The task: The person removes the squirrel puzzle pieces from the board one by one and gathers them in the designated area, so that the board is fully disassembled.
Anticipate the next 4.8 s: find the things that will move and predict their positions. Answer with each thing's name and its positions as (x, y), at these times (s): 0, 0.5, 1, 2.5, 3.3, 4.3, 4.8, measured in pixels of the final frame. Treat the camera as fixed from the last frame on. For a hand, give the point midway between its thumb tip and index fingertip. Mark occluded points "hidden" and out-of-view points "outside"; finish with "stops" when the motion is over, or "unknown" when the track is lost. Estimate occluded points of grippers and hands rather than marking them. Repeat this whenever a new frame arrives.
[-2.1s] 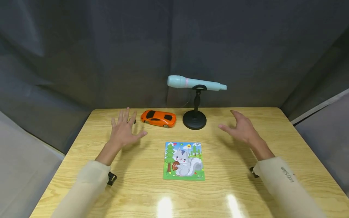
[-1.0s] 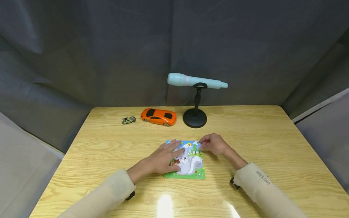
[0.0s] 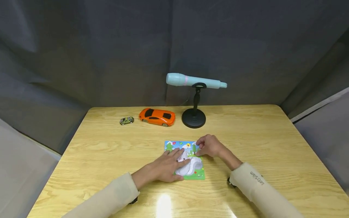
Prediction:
puzzle piece with trees and yellow flower: (194, 148) (194, 148) (194, 148) (219, 138) (247, 140) stops
right hand: (201, 148) (200, 150) (201, 149) (226, 134) (252, 135) (231, 130) (202, 138)

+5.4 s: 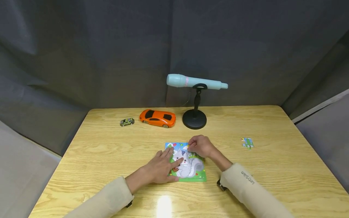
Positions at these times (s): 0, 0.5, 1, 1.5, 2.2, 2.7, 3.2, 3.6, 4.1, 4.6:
puzzle piece with blue sky and cloud: (184, 148) (184, 148) (183, 147) (188, 146) (219, 140) (231, 139) stops
right hand: (193, 146) (192, 145) (191, 145) (198, 141) (226, 136) (238, 135) (238, 135) (238, 135) (219, 135) (193, 141)

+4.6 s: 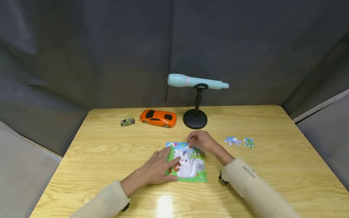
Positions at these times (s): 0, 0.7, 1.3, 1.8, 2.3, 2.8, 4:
puzzle piece with treetop and ladybug: (173, 149) (173, 149) (173, 149) (174, 149) (182, 144) (201, 141) (219, 141)
right hand: (194, 141) (183, 147) (181, 146) (183, 145) (190, 140) (210, 136) (224, 136)

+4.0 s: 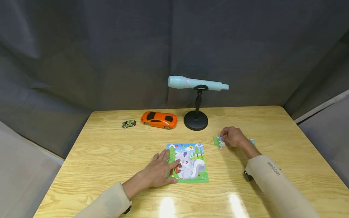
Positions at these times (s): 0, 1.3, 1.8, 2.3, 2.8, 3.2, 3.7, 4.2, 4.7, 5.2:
puzzle piece with squirrel tail: (197, 162) (197, 162) (197, 162) (197, 161) (197, 162) (197, 161) (219, 154) (243, 154) (252, 157) (256, 158)
left hand: (184, 168) (195, 174) (198, 177) unknown
right hand: (225, 137) (202, 154) (200, 159) (201, 158) (202, 154) (202, 152) (224, 147) (246, 146) (255, 150) (258, 151)

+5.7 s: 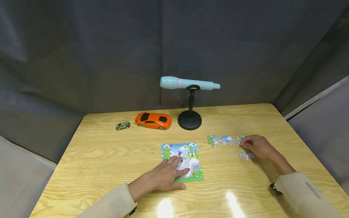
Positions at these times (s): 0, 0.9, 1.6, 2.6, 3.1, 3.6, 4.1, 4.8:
puzzle piece with squirrel face: (182, 161) (182, 161) (180, 160) (181, 158) (193, 154) (215, 151) (231, 155) (232, 156)
left hand: (194, 176) (185, 177) unknown
right hand: (245, 144) (195, 148) (186, 154) (185, 151) (198, 143) (219, 141) (232, 144) (233, 146)

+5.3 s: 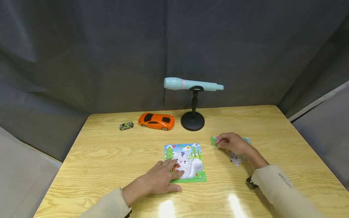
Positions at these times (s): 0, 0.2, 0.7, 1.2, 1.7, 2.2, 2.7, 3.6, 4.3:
puzzle piece with tree and acorn: (172, 158) (172, 158) (172, 158) (172, 158) (172, 162) (172, 161) (173, 160) (195, 155) (217, 155)
left hand: (189, 179) (189, 179) (188, 177) (182, 178) stops
right hand: (222, 143) (210, 144) (189, 152) (183, 155) (181, 158) (181, 156) (181, 155) (203, 149) (223, 150)

